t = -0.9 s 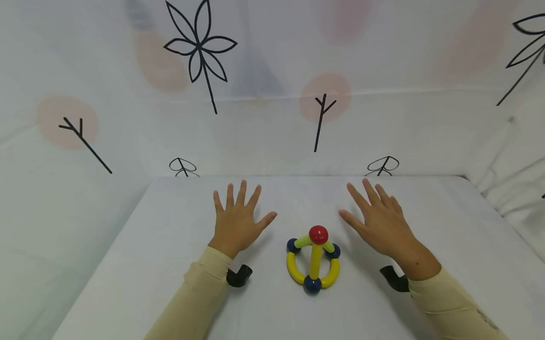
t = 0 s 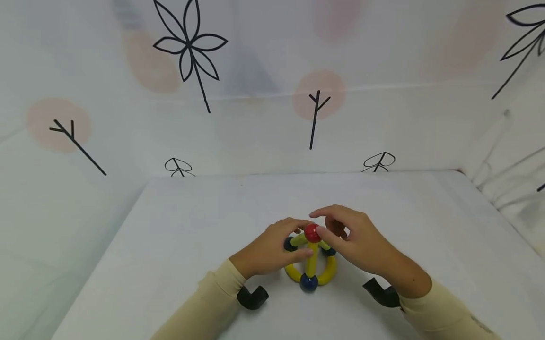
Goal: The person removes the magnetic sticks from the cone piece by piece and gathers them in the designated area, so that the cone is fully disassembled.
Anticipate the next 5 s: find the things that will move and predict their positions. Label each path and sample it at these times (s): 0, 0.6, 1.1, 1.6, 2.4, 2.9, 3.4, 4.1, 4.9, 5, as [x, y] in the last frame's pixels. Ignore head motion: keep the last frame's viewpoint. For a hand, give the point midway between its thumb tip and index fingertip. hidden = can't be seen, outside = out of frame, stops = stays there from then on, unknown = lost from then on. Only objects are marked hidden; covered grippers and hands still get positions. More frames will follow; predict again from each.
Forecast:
red ball: [313, 232] [312, 234] [311, 235] [314, 228] [339, 210] [342, 221] stops
straight lime-green stick: [324, 245] [324, 245] [324, 245] [324, 245] [324, 245] [324, 245] [324, 245] [321, 241] [345, 235] [348, 236]
straight lime-green stick: [299, 240] [297, 241] [297, 241] [298, 238] [298, 238] [298, 237] [298, 237] [298, 238] [272, 231] [269, 230]
left hand: [322, 239] [325, 247] [325, 248] [325, 248] [326, 244] [325, 244] [323, 242] [305, 240] [288, 237] [284, 233]
right hand: [322, 226] [313, 239] [312, 238] [317, 230] [342, 212] [345, 222] [344, 217] [333, 238] [344, 241] [348, 239]

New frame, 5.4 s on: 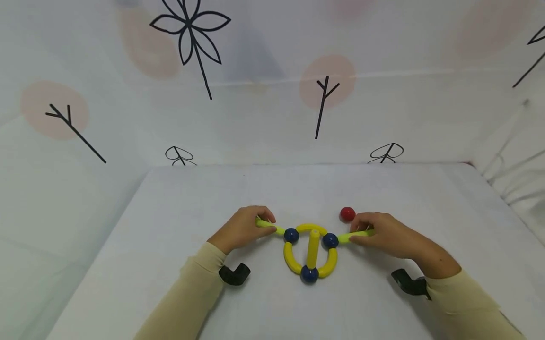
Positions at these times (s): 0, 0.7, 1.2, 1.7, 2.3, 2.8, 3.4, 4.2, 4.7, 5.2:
straight yellow stick: [313, 249] [313, 249] [313, 249] [312, 251] [318, 245] [382, 197] [378, 223] stops
straight lime-green stick: [356, 235] [351, 242] [360, 241] [370, 241] [370, 241] [362, 254] [357, 255] [357, 256] [351, 255] [347, 254]
straight lime-green stick: [270, 227] [272, 230] [267, 228] [267, 228] [267, 228] [272, 227] [269, 224] [264, 223] [264, 223] [256, 232]
dark blue ball: [330, 241] [330, 241] hidden hidden hidden [333, 249] [328, 250] [328, 250] [326, 251] [319, 253]
dark blue ball: [309, 274] [309, 274] [309, 274] [310, 274] [311, 274] [306, 278] [299, 276] [297, 277] [297, 277] [292, 284]
curved yellow stick: [290, 259] [290, 259] [290, 259] [290, 259] [290, 259] [296, 268] [289, 264] [283, 280] stops
curved yellow stick: [330, 263] [330, 263] [330, 263] [330, 263] [330, 263] [328, 272] [322, 272] [321, 273] [321, 273] [316, 276]
curved yellow stick: [310, 228] [310, 228] [310, 228] [310, 228] [310, 228] [316, 232] [312, 231] [317, 238] [317, 238] hidden
left hand: [283, 228] [294, 230] [313, 266] [317, 276] [319, 276] [314, 281] [307, 279] [329, 243] [334, 250] [330, 253]
right hand: [357, 240] [352, 239] [323, 241] [319, 248] [329, 235] [389, 183] [381, 217] [366, 220] [352, 259] [346, 260]

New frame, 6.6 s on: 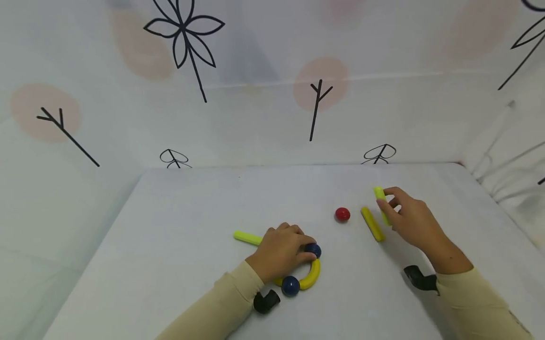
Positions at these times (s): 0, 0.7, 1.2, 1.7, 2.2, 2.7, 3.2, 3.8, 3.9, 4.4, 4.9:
straight lime-green stick: [383, 205] [384, 218] [380, 222] stops
straight lime-green stick: [250, 238] [250, 238] [250, 238] [250, 238] [250, 238] [261, 229] [282, 224] [304, 233] [307, 233] [321, 251] [321, 253]
dark blue ball: hidden hidden hidden hidden hidden hidden [286, 245] [296, 241] [300, 244] [300, 253] [301, 253]
dark blue ball: [313, 251] [313, 251] [314, 251] [314, 251] [313, 251] [312, 269] [305, 285] [282, 286] [281, 281] [269, 283] hidden
dark blue ball: [290, 285] [290, 285] [290, 285] [290, 285] [290, 285] hidden hidden [254, 243] [255, 242] [260, 237] [265, 232]
curved yellow stick: [278, 281] [278, 281] [278, 281] [278, 281] [274, 270] [271, 260] [268, 251] [279, 235] hidden hidden hidden
curved yellow stick: [313, 276] [313, 276] [313, 276] [313, 276] [313, 276] [298, 292] hidden hidden hidden hidden hidden
curved yellow stick: hidden hidden hidden hidden hidden hidden [301, 253] [302, 261] [298, 271] [291, 279] [289, 277]
left hand: [324, 252] [324, 253] [324, 252] [325, 251] [321, 249] [323, 267] [317, 292] [306, 270] [308, 255] [313, 257] [315, 257]
right hand: [387, 199] [391, 216] [387, 219] [386, 210] [366, 215] [341, 225] [304, 234] [309, 238] [311, 239] [322, 257] [327, 259]

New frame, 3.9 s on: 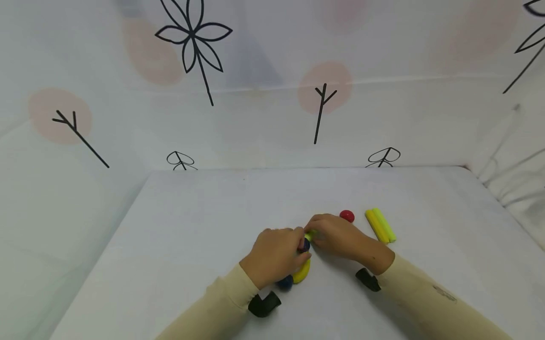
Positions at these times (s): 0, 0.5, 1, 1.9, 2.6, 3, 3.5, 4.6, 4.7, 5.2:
straight lime-green stick: [312, 234] [325, 252] [325, 254] [390, 209] [394, 225] stops
dark blue ball: [304, 245] [304, 254] [305, 254] [304, 256] [304, 256] [304, 256] [303, 254] [305, 248] [307, 247] [313, 240]
dark blue ball: [285, 281] [274, 284] hidden hidden [268, 275] [268, 275] [268, 275] [280, 281] [284, 280] [304, 278]
dark blue ball: [260, 242] [265, 238] [269, 233] hidden hidden [269, 236] [270, 235] [267, 235] [267, 239] [266, 262]
curved yellow stick: hidden hidden hidden hidden [259, 259] [259, 259] [259, 259] [263, 271] [264, 271] [281, 282]
curved yellow stick: [302, 272] [295, 280] [293, 278] [291, 277] [291, 277] [291, 277] [291, 277] [301, 273] [303, 271] [318, 263]
left hand: [312, 257] [317, 258] [319, 259] [322, 248] [304, 224] [289, 219] [290, 237] [288, 239] [287, 239] [286, 248]
right hand: [315, 241] [326, 258] [331, 260] [392, 209] [383, 206] [313, 246] [307, 259] [308, 253] [309, 250] [320, 247]

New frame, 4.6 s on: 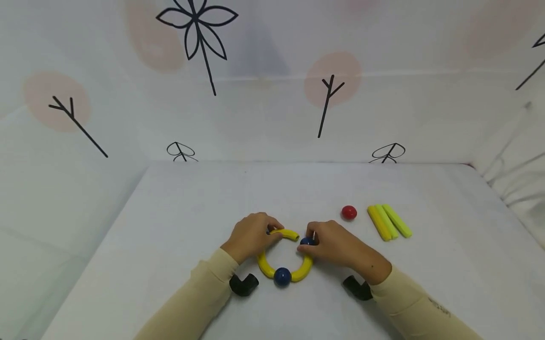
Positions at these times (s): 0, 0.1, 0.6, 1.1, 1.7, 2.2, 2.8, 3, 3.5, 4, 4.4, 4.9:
dark blue ball: [307, 245] [310, 243] [316, 236] [319, 239] [318, 237] [323, 212] [331, 207] stops
dark blue ball: [282, 277] [286, 276] [306, 275] [317, 281] [317, 281] [317, 281] [317, 281] [317, 281] [317, 281] [317, 281] [323, 291] [320, 296]
dark blue ball: [269, 230] [269, 235] [268, 258] [277, 265] [277, 265] [277, 265] [277, 265] [277, 265] [277, 265] [277, 265] [283, 267] [286, 264]
curved yellow stick: [287, 233] [285, 231] [285, 238] [289, 242] [296, 249] [296, 249] [296, 249] [296, 249] [296, 249] [296, 249] [302, 252] [307, 255]
curved yellow stick: [265, 266] [266, 266] [283, 278] [292, 286] [292, 286] [292, 286] [292, 286] [292, 286] [292, 286] [292, 286] [297, 291] [294, 290]
curved yellow stick: [303, 269] [306, 267] [321, 260] [326, 264] [328, 262] [331, 263] [332, 263] [332, 263] [332, 264] [333, 268] [341, 281] [340, 290]
left hand: [290, 235] [289, 235] [288, 244] [326, 239] [329, 241] [334, 215] [340, 209] [341, 207] [327, 219] [291, 252] [298, 261] [302, 264]
right hand: [311, 249] [312, 246] [323, 243] [334, 262] [334, 260] [336, 261] [336, 261] [336, 262] [335, 260] [339, 261] [321, 251] [321, 262]

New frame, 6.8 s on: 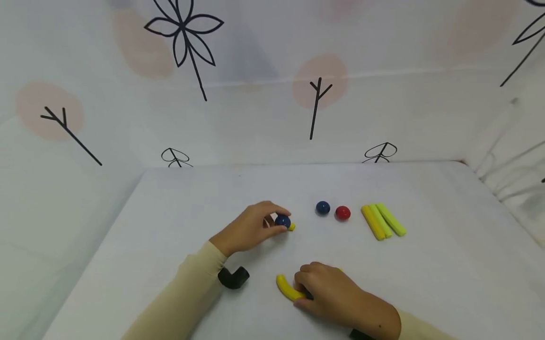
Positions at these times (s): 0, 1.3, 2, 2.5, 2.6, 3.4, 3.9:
dark blue ball: [283, 222] [309, 204] stops
curved yellow stick: [288, 289] [289, 288] [291, 279] [285, 239] [284, 245] [289, 239] [284, 240]
curved yellow stick: [340, 270] [328, 291] [327, 286] [327, 287] [327, 287] [336, 287] [339, 292]
left hand: [297, 225] [305, 244] [306, 294] [290, 252] [289, 244] [298, 244] [326, 296]
right hand: [304, 304] [315, 304] [315, 296] [315, 296] [314, 296] [333, 289] [342, 298]

